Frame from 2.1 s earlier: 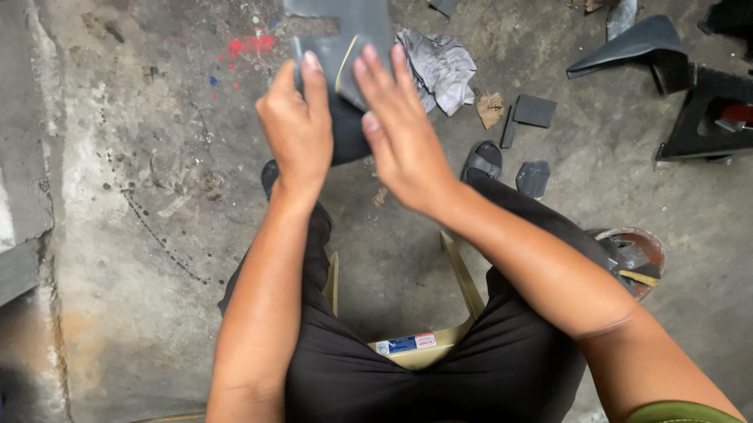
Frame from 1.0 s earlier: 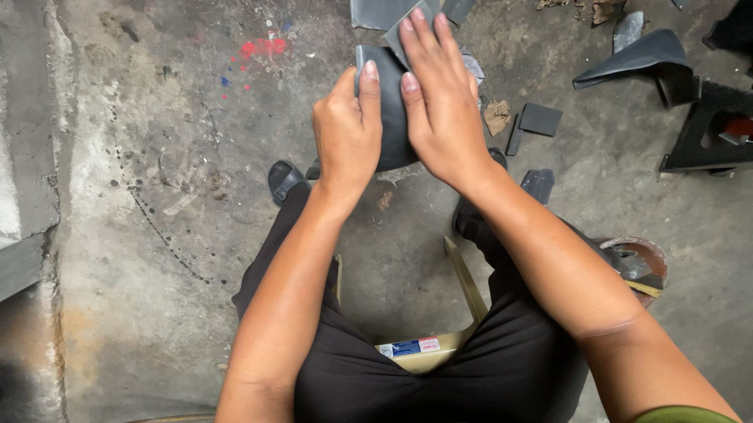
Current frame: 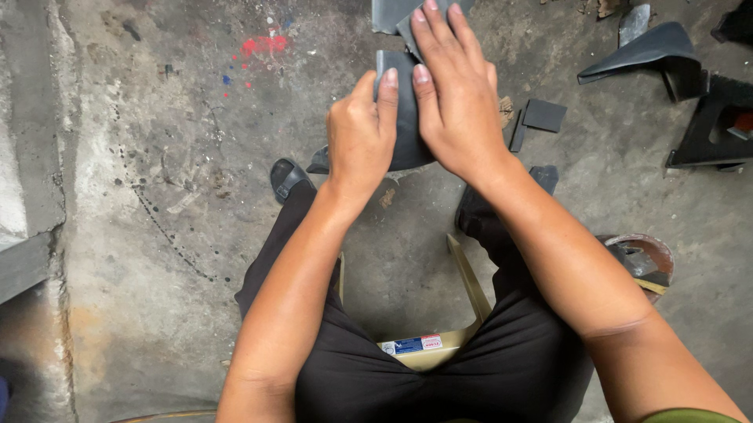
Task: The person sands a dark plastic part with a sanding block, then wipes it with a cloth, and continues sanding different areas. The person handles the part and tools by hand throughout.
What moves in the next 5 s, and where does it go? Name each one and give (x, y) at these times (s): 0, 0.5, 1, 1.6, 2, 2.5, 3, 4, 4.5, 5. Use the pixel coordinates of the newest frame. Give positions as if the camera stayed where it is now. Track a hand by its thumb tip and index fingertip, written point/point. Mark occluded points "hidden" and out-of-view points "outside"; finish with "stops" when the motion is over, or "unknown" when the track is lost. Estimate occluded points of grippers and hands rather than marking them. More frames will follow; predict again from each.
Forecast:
dark gray notched plastic part: (407, 66) (395, 69) (396, 68) (395, 69) (397, 70) (396, 69) (395, 69) (397, 78) (407, 70) (431, 88)
folded gray sandpaper: (419, 29) (403, 39) (405, 36) (403, 38) (404, 38) (404, 37) (403, 37) (408, 47) (414, 29) (435, 24)
left hand: (392, 76)/(387, 90) (380, 72)/(378, 94) (381, 73)/(381, 95) (381, 73)/(379, 97) (383, 75)/(381, 99) (383, 74)/(381, 99) (383, 75)/(381, 98) (380, 76)/(378, 97) (398, 81)/(389, 98) (423, 106)/(409, 113)
right hand: (421, 69)/(417, 13) (407, 78)/(403, 23) (407, 78)/(405, 23) (405, 79)/(403, 24) (406, 80)/(405, 23) (406, 79)/(406, 23) (406, 80)/(406, 23) (422, 86)/(418, 34) (422, 71)/(420, 18) (442, 57)/(444, 4)

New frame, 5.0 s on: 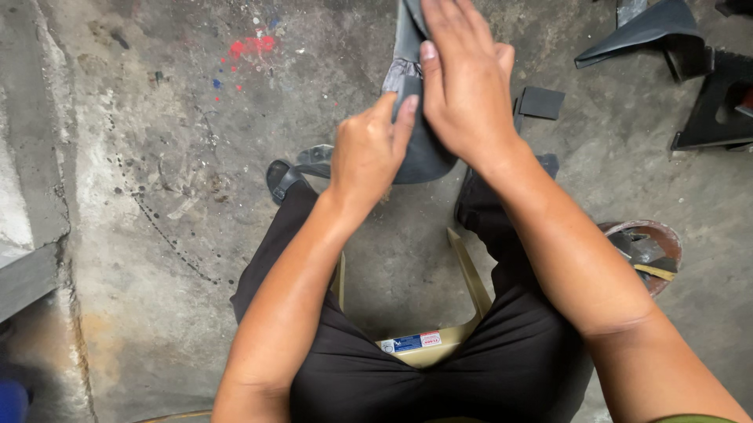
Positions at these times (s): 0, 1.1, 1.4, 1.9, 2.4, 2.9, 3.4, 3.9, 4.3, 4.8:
dark gray notched plastic part: (419, 82) (396, 60) (427, 79) (440, 228) (487, 414) outside (483, 366) (474, 356) (399, 241) (401, 260)
folded gray sandpaper: (419, 16) (396, 20) outside (462, 157) outside outside outside outside (535, 294) (513, 317)
left hand: (412, 102)/(399, 109) (388, 83)/(375, 99) (410, 102)/(393, 106) (422, 259)/(405, 237) outside/(428, 384) outside (432, 404)/(414, 361) (401, 398)/(391, 367) (316, 256)/(354, 265) (341, 290)/(426, 235)
right hand: (428, 50)/outside (410, 67)/(404, 12) (445, 30)/outside (467, 229)/(464, 187) outside outside outside outside (543, 329)/(558, 274) (484, 330)/(511, 291)

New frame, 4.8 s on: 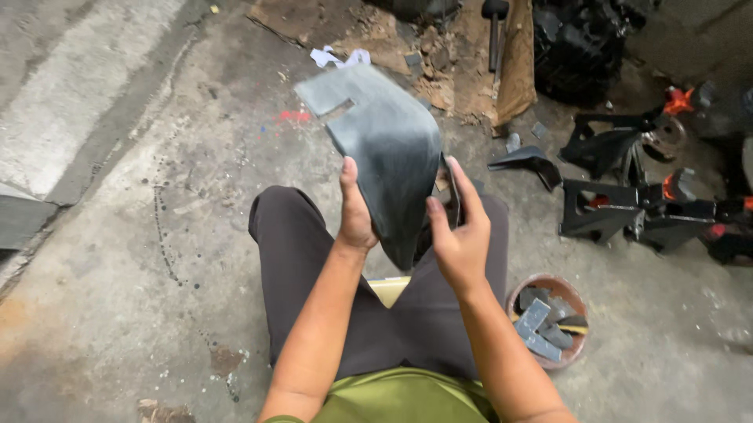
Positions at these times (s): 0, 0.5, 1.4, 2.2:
folded gray sandpaper: (452, 190) (429, 173) (420, 217) (422, 201)
left hand: (347, 161)/(401, 149) (398, 187)/(387, 138) (370, 190)/(359, 145) (387, 206)/(368, 154)
right hand: (434, 205)/(449, 170) (411, 205)/(406, 167) (405, 234)/(401, 202) (422, 229)/(421, 194)

